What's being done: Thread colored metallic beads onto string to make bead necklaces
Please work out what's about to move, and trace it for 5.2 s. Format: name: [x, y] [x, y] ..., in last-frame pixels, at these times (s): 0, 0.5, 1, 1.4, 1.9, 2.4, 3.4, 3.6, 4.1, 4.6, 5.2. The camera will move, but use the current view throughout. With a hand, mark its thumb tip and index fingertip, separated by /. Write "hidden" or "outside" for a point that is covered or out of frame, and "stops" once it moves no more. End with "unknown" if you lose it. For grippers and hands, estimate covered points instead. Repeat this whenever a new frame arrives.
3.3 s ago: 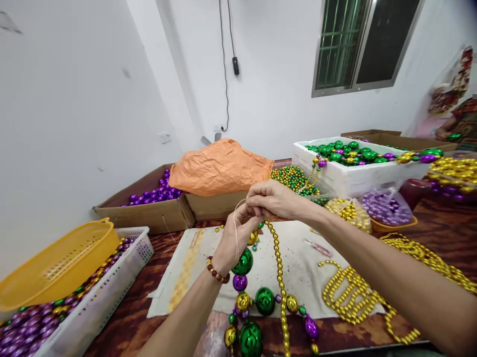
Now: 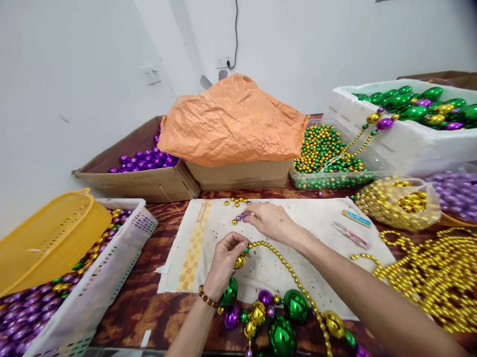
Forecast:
left hand: [248, 241]/[246, 244] [251, 239]/[249, 241] [243, 232]/[242, 233] [244, 226]/[243, 224] [236, 222]/[233, 216] [243, 220]/[241, 221] [240, 226]/[239, 228] [241, 226]/[241, 228] [237, 227]/[237, 227] [244, 229]/[241, 233] [245, 228]/[241, 228]
right hand: [250, 215]/[246, 212] [249, 230]/[247, 235] [256, 230]/[255, 236] [256, 221]/[255, 226] [252, 213]/[249, 217] [240, 211]/[238, 217] [242, 224]/[238, 225] [240, 224]/[238, 225] [262, 203]/[263, 207] [259, 209]/[262, 210] [235, 203]/[230, 203]

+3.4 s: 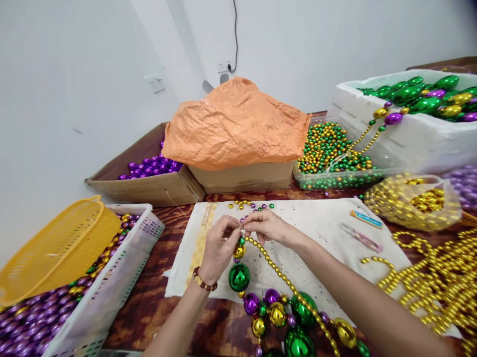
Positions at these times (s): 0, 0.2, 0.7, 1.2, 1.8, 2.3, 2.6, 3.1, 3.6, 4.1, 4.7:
left hand: [243, 230]/[243, 232] [245, 230]/[244, 232] [240, 231]/[240, 231] [247, 233]/[245, 237] [248, 232]/[245, 232] [245, 235]/[240, 236] [245, 237]/[240, 238] [241, 236]/[242, 239] [241, 234]/[239, 235] [245, 234]/[242, 239] [252, 223]/[247, 223]
right hand: [245, 227]/[241, 229] [244, 227]/[241, 229] [265, 206]/[267, 209] [262, 213]/[265, 213] [238, 206]/[233, 206] [252, 237]/[249, 241] [249, 233]/[247, 238] [243, 234]/[240, 233] [266, 212]/[265, 214] [258, 221]/[262, 220] [265, 205]/[261, 205]

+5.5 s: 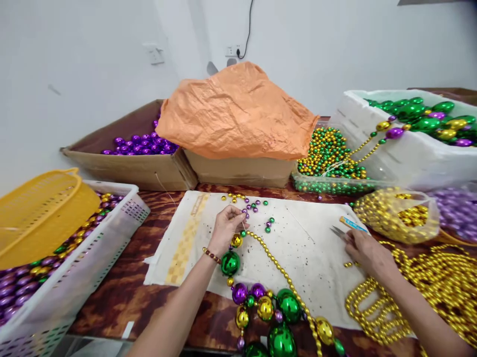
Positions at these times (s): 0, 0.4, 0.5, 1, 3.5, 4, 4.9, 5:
pink thread snips: [346, 238] [326, 226] [294, 229] [253, 231] [323, 229] [331, 215] [356, 250] [356, 250]
blue and yellow lighter: [354, 226] [354, 226] [354, 226] [354, 226] [354, 226] [354, 226] [343, 213] [308, 218]
left hand: [249, 214]/[241, 216] [249, 215]/[241, 217] [249, 215]/[242, 217] [249, 215]/[243, 217] [207, 307]/[209, 303] [239, 251]/[231, 239] [242, 265]/[235, 243] [245, 269]/[237, 246]
right hand: [349, 242]/[347, 239] [319, 223]/[316, 225] [299, 227]/[297, 230] [259, 234]/[255, 236] [313, 223]/[311, 226] [322, 208]/[321, 211] [340, 218]/[336, 213] [307, 221]/[300, 218]

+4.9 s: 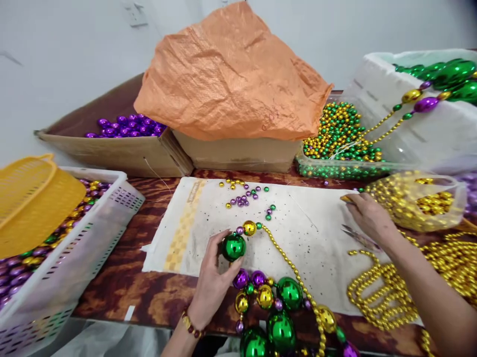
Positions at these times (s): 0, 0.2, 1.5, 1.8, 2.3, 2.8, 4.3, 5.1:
green, purple and gold bead necklace: [270, 293] [269, 294] [270, 299] [269, 299] [276, 314] [277, 324] [276, 328] [274, 329]
blue and yellow lighter: [350, 200] [311, 207] [267, 220] [266, 220] [273, 279] [273, 279] [272, 277] [273, 285]
left hand: [239, 256]/[231, 233] [242, 261]/[233, 237] [240, 247]/[246, 228] [241, 246]/[249, 228] [245, 260]/[251, 243] [243, 278]/[249, 256] [241, 278]/[248, 260] [241, 281]/[250, 264]
right hand: [346, 205]/[342, 199] [311, 210]/[303, 205] [263, 227]/[258, 228] [263, 219]/[268, 231] [272, 254]/[259, 279] [273, 261]/[265, 281] [272, 258]/[265, 280] [273, 264]/[261, 283]

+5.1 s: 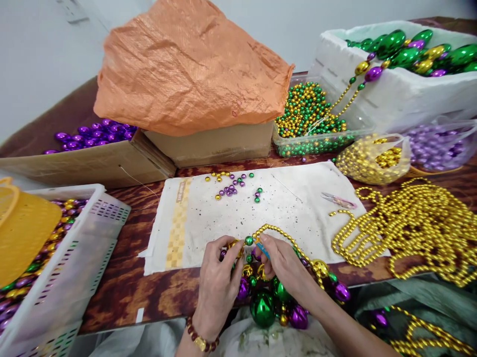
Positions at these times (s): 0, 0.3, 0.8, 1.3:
green, purple and gold bead necklace: [274, 290] [275, 290] [273, 276] [272, 273]
blue and yellow lighter: [262, 249] [263, 249] [307, 173] [311, 177]
left hand: [238, 258]/[244, 241] [239, 258]/[243, 241] [229, 245]/[228, 232] [214, 239]/[210, 225]
right hand: [263, 236]/[257, 255] [263, 238]/[257, 258] [307, 176]/[304, 174] [286, 250]/[282, 248]

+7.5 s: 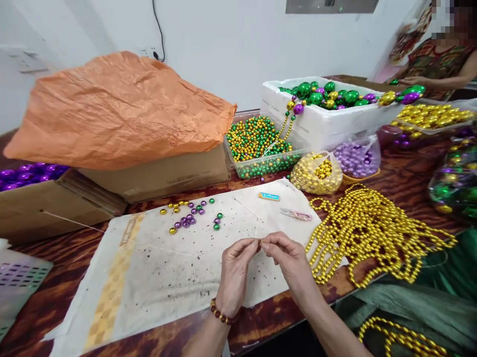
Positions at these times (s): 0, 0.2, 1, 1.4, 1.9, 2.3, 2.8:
strand of small gold beads: [313, 253] [313, 248] [307, 262] [303, 255] [278, 263] [273, 260] [274, 266]
long thin white string: [153, 247] [153, 246] [163, 244] [168, 242] [161, 237] [156, 242] [155, 241]
left hand: [258, 244]/[262, 241] [264, 247]/[268, 244] [276, 253]/[277, 262] [282, 252]/[281, 262] [268, 240]/[269, 240] [269, 241]/[271, 247] [262, 243]/[264, 249]
right hand: [265, 243]/[262, 246] [269, 243]/[266, 243] [307, 240]/[303, 238] [288, 257]/[284, 265] [281, 242]/[270, 231] [277, 252]/[264, 238] [267, 240]/[260, 240]

